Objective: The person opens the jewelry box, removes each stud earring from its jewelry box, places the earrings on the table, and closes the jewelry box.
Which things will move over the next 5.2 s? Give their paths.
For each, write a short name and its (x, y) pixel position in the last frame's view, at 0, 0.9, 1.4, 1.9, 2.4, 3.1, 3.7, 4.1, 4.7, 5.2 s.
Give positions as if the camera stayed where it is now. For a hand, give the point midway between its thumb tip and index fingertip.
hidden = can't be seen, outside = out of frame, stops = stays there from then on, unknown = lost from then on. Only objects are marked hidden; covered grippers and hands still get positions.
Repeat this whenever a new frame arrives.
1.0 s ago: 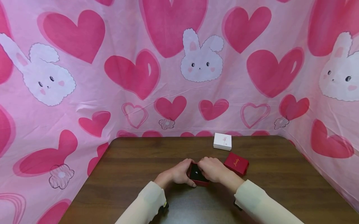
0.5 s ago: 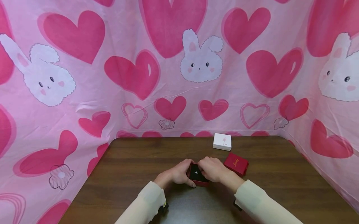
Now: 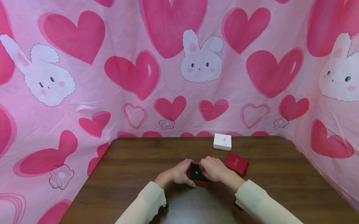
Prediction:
right hand: (202, 176) (203, 175) (204, 178) (204, 180) (203, 183) (202, 182) (202, 187) (202, 189) (201, 199) (201, 200)

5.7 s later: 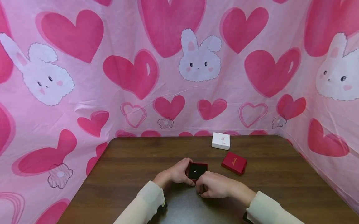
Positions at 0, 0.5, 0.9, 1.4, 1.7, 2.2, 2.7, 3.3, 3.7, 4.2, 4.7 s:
right hand: (199, 199) (201, 191) (203, 187) (203, 185) (203, 182) (202, 179) (198, 177) (195, 175) stops

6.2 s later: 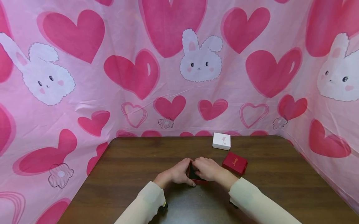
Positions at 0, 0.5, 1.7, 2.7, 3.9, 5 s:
right hand: (195, 175) (195, 176) (196, 175) (198, 177) (200, 180) (200, 180)

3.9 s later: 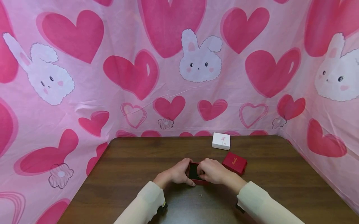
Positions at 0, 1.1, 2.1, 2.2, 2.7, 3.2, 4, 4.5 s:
right hand: (199, 180) (200, 180) (202, 181) (202, 181) (203, 184) (204, 185) (204, 189) (205, 192)

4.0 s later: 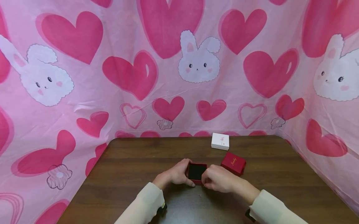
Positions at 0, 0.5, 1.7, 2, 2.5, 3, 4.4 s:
right hand: (203, 189) (204, 192) (206, 201) (206, 200) (208, 192) (210, 187) (225, 170)

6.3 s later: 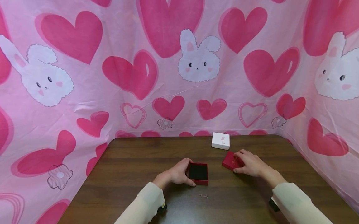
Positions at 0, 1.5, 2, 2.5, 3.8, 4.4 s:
red jewelry box lid with gold lettering: (233, 162) (233, 163) (231, 162) (225, 163) (219, 165) (216, 166)
right hand: (235, 166) (236, 165) (232, 163) (227, 165) (220, 169) (217, 170)

